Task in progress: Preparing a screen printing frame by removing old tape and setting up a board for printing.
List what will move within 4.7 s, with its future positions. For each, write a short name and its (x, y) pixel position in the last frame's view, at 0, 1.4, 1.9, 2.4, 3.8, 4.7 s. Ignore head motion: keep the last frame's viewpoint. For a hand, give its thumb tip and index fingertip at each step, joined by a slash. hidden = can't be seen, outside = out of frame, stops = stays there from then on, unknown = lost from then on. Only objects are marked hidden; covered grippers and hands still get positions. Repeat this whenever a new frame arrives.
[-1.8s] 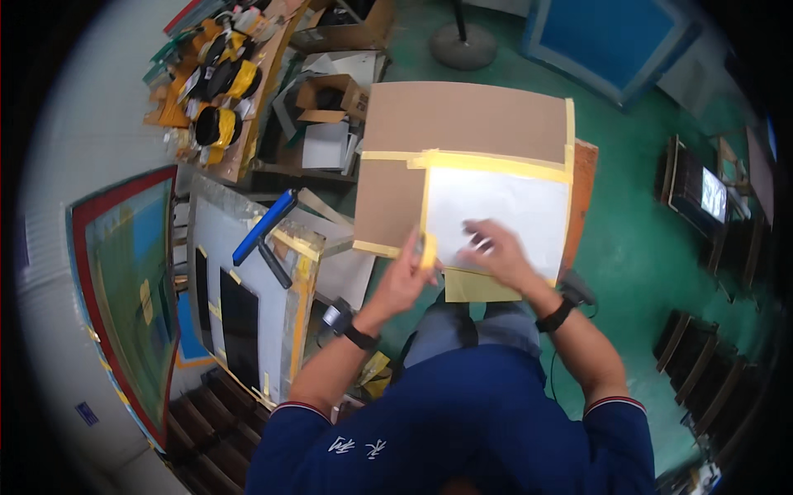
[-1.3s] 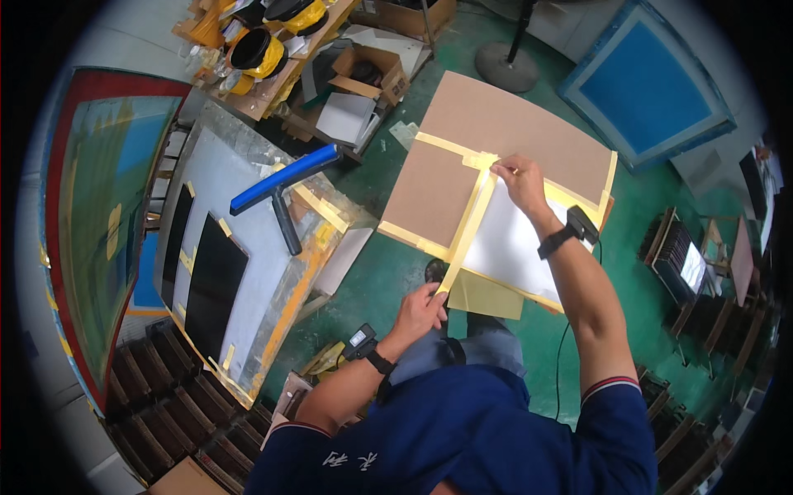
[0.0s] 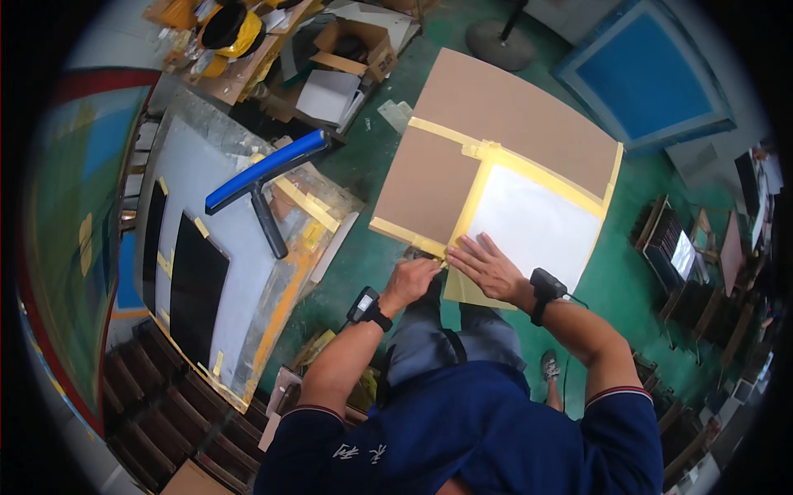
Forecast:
yellow masking tape roll: (437, 265) (548, 288) (542, 327) (537, 320) (415, 270) (481, 303)
left hand: (435, 269)/(437, 265) (553, 312)/(550, 274) (560, 311)/(556, 313) (553, 302)/(548, 308) (436, 272)/(407, 246) (488, 334)/(509, 286)
right hand: (476, 276)/(449, 255) (578, 275)/(576, 274) (596, 187)/(595, 185) (600, 186)/(603, 182) (541, 296)/(539, 295) (500, 321)/(508, 302)

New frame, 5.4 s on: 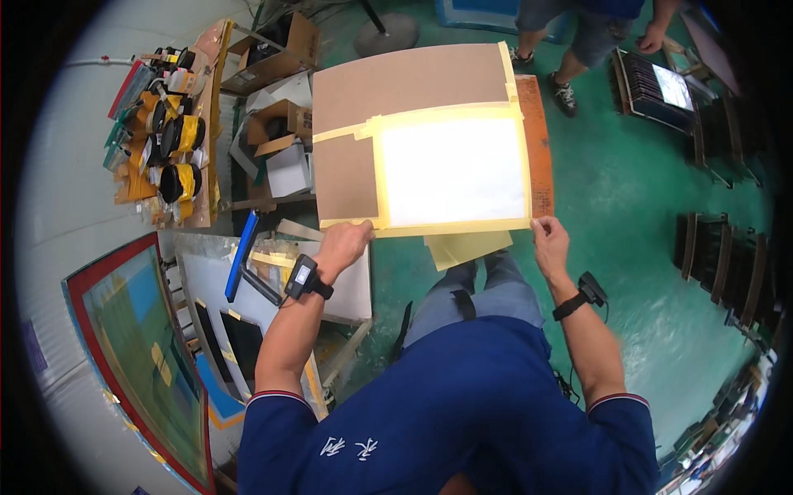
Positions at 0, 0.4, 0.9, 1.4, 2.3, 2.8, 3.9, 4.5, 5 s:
yellow masking tape roll: hidden hidden hidden (350, 225) (345, 166) (345, 166) (345, 166) (340, 111) (359, 100)
blue roller with black handle: (243, 256) (243, 256) (243, 256) (243, 256) (246, 264) (360, 182) (463, 177) stops
left hand: (374, 236)/(372, 228) (375, 222)/(371, 225) (380, 218)/(377, 222) (385, 223)/(382, 208) (272, 285)/(264, 292) (373, 237)/(351, 224) (431, 206)/(418, 195) (348, 133)/(350, 129) (325, 248)/(316, 236)
right hand: (534, 221)/(536, 224) (530, 215)/(532, 218) (402, 242)/(389, 220) (410, 237)/(395, 218) (529, 215)/(529, 204) (529, 227)/(527, 212) (534, 222)/(532, 221) (525, 219)/(529, 224) (571, 178)/(568, 171)

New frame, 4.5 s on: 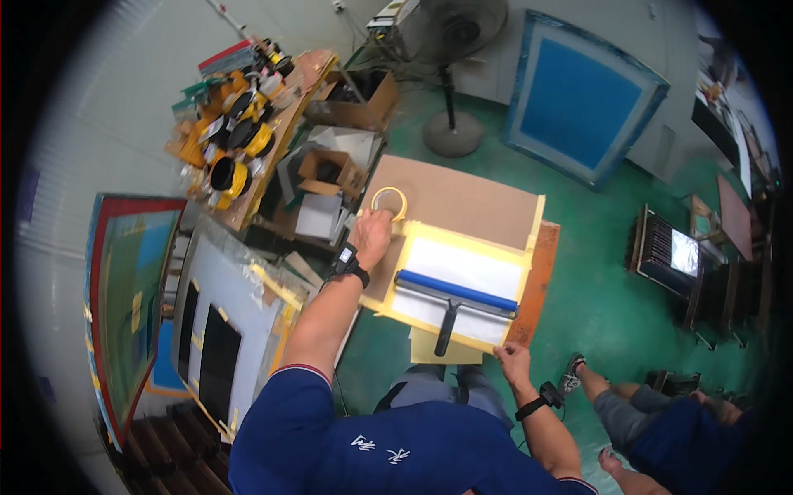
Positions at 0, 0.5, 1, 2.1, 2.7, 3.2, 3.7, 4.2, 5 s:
yellow masking tape roll: (389, 204) (407, 199) stops
small yellow tape scrap: hidden (196, 283) (196, 283) (196, 283) hidden hidden hidden hidden (243, 400)
left hand: (387, 223)/(390, 220) (329, 308)/(326, 296) (222, 412)/(220, 408) (230, 420)/(226, 420) (241, 415)/(231, 413) (247, 416)/(236, 413) (245, 418)/(233, 414) (244, 417)/(232, 413) (221, 420)/(221, 419)
right hand: (499, 348)/(501, 353) (552, 325)/(553, 318) (336, 300)/(340, 287) (220, 269)/(223, 269) (248, 232)/(245, 228) (264, 221)/(262, 217) (270, 220)/(270, 216) (260, 222)/(260, 218) (190, 376)/(188, 376)

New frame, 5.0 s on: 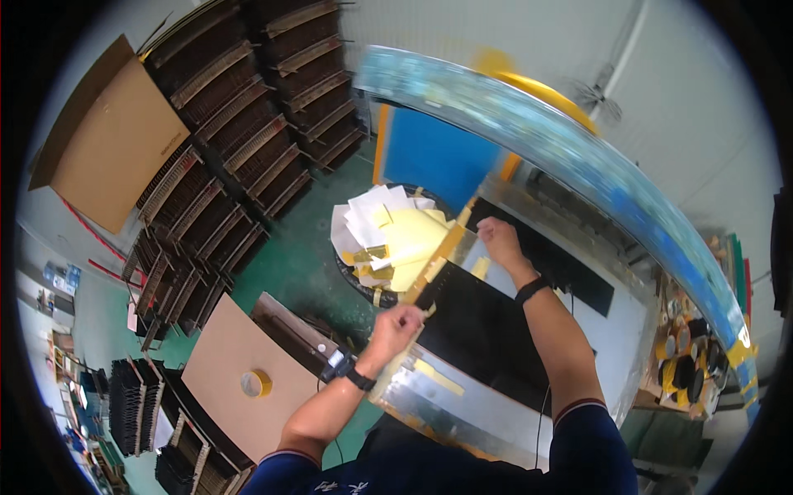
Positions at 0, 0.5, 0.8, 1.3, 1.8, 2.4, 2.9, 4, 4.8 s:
small yellow tape scrap: (429, 311) (451, 344) (451, 344) (436, 362) (499, 412) (523, 381) (521, 394) (470, 320) (473, 321)
short yellow tape piece: (584, 380) (584, 380) (584, 380) (584, 380) (584, 380) (580, 381) (552, 409) hidden hidden
left hand: (419, 317)/(420, 317) (424, 343)/(421, 340) (422, 343)/(420, 341) (434, 361)/(433, 355) (513, 419)/(513, 417) (539, 390)/(538, 387) (542, 398)/(547, 389) (446, 319)/(442, 316) (446, 318)/(444, 316)
right hand: (478, 234)/(476, 225) (474, 210)/(470, 204) (473, 213)/(473, 207) (435, 362)/(441, 348) (584, 382)/(589, 372) (582, 369)/(582, 360) (543, 413)/(548, 408) (454, 259)/(445, 254) (449, 264)/(443, 257)

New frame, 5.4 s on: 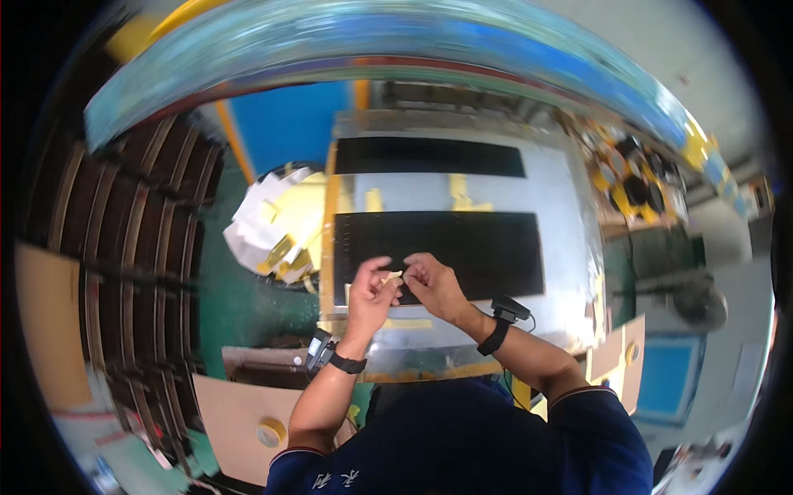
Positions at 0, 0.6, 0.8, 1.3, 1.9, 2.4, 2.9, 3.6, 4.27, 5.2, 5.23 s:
wide black panel: (441, 250) (441, 250) (441, 250) (441, 250) (441, 250) (450, 255) (510, 273) stops
small yellow tape scrap: (393, 276) (471, 306) hidden hidden hidden hidden hidden hidden hidden hidden hidden
left hand: (394, 279)/(393, 266) (471, 312)/(476, 306) (486, 312)/(492, 304) (420, 308)/(431, 293) (277, 243)/(270, 233) (340, 278)/(326, 254) (444, 300)/(436, 274) (429, 312)/(414, 298) (430, 326)/(422, 313) stops
right hand: (406, 283)/(407, 264) (481, 314)/(488, 290) (490, 315)/(478, 290) (420, 289)/(408, 263) (548, 276)/(547, 280) (537, 269)/(536, 275) (584, 276)/(579, 277) (591, 275)/(596, 275) (501, 173)/(518, 171) (529, 160)/(532, 160) (535, 157)/(537, 158)

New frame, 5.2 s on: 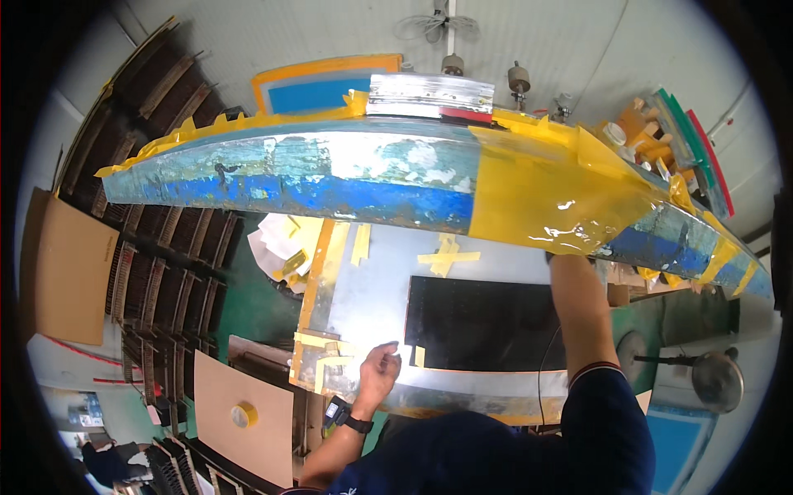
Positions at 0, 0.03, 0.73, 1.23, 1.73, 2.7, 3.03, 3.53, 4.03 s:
cross-shaped yellow tape stack: (447, 255) (447, 255) (447, 255) (447, 255) (447, 255) (447, 255) (432, 254) (434, 266) (435, 263)
left hand: (395, 359)/(394, 348) (394, 359)/(393, 348) (395, 358)/(396, 346) (398, 359)/(398, 346) (399, 360)/(399, 349) (410, 350)/(409, 337) (393, 358)/(393, 347) (398, 346)/(395, 337) (416, 333)/(412, 318)
right hand: (540, 206)/(545, 206) (547, 204)/(551, 204) (472, 212)/(474, 204) (461, 208)/(455, 204) (465, 220)/(465, 214) (470, 204)/(463, 200) (453, 220)/(450, 217) (461, 268)/(459, 266) (459, 255)/(462, 235)

